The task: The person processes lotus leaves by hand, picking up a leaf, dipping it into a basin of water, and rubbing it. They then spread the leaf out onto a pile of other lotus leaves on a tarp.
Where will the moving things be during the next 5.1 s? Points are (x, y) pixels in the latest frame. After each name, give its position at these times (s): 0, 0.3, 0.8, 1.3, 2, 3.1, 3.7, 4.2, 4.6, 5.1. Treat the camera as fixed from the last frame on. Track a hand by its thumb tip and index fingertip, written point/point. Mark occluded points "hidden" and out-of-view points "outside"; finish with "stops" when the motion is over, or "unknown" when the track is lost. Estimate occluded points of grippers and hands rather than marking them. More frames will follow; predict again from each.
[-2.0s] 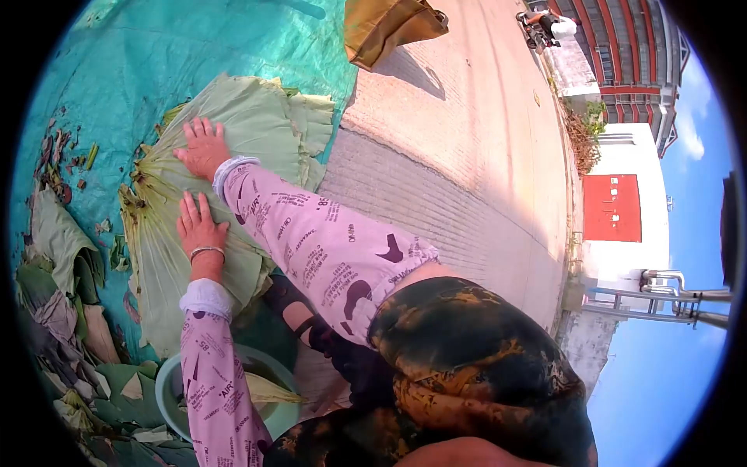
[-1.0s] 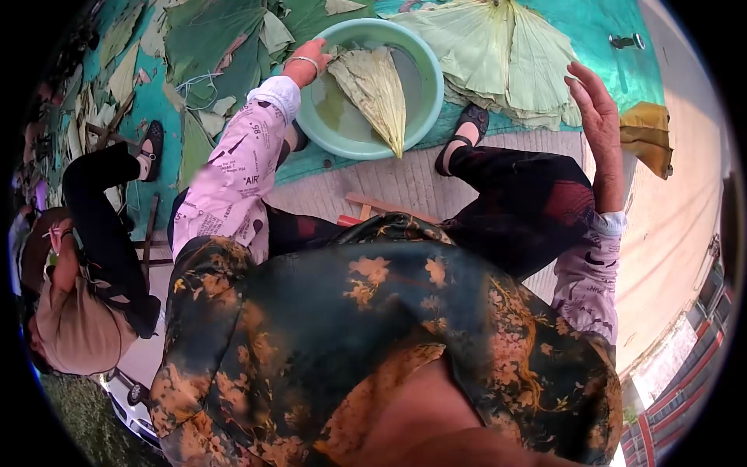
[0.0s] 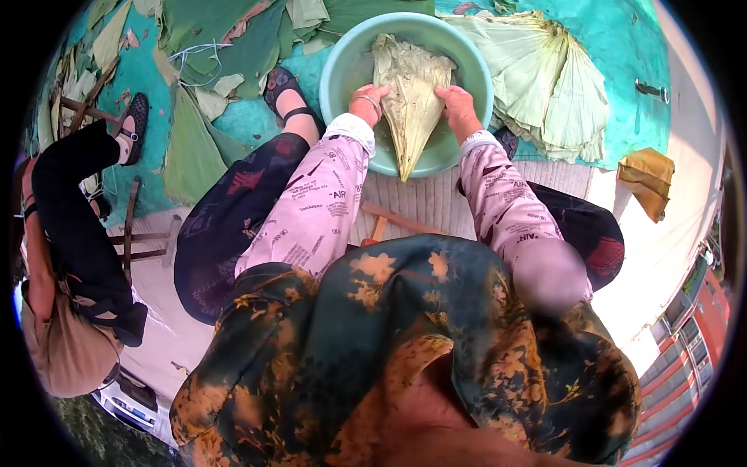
folded yellowish lotus leaf: (411, 96) (415, 96) (421, 107) (418, 107) (411, 111) (410, 97) (403, 89) (394, 89) (383, 76) (444, 96)
left hand: (388, 87)/(379, 84) (384, 78)/(381, 78) (390, 74)/(385, 73) (368, 76)/(367, 76) (369, 68)/(366, 76) (384, 90)/(378, 92) (372, 85)/(368, 84) (376, 70)/(378, 72) (360, 58)/(365, 62) (373, 57)/(361, 44)
right hand: (436, 89)/(441, 88) (442, 93)/(447, 93) (444, 84)/(446, 84) (451, 86)/(456, 89) (449, 102)/(446, 100) (443, 105)/(449, 103) (437, 105)/(441, 104) (429, 135)/(427, 87) (408, 149)/(424, 98) (493, 90)/(488, 80)

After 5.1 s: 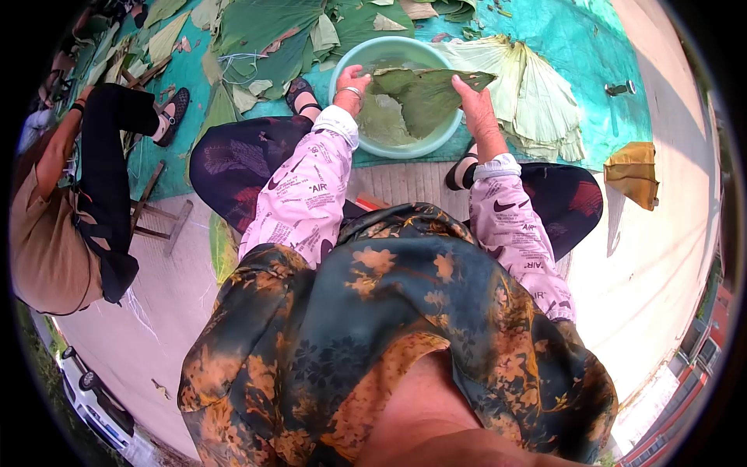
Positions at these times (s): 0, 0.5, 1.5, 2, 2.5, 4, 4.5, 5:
folded yellowish lotus leaf: (423, 97) (428, 98) (409, 72) (419, 79) (427, 80) (518, 92) (518, 113) (518, 118)
left hand: (370, 75)/(361, 66) (388, 76)/(384, 70) (405, 70)/(409, 64) (399, 68)/(399, 64) (400, 76)/(396, 71) (499, 89)/(491, 81) (522, 99)/(532, 79) (515, 109)/(529, 88)
right hand: (454, 78)/(453, 77) (470, 76)/(473, 76) (454, 85)/(465, 56) (453, 79)/(453, 76) (457, 80)/(461, 78) (537, 111)/(542, 112) (531, 113)/(535, 114) (535, 136)/(537, 137)

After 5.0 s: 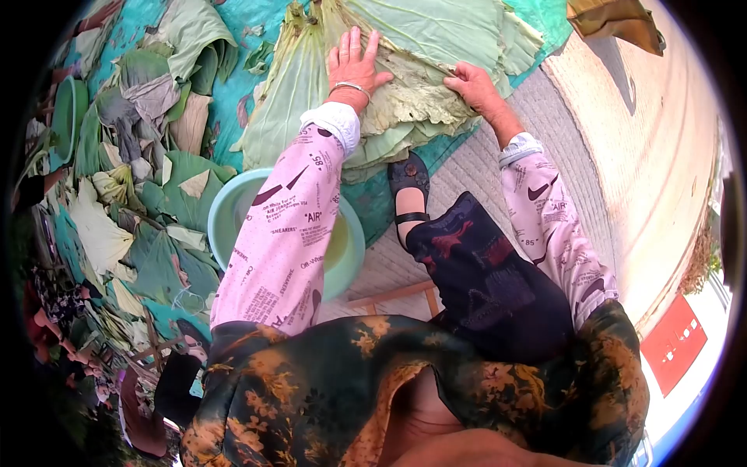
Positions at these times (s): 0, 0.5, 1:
right hand: (446, 83)/(448, 76) (416, 57)/(418, 49) (408, 49)/(415, 45)

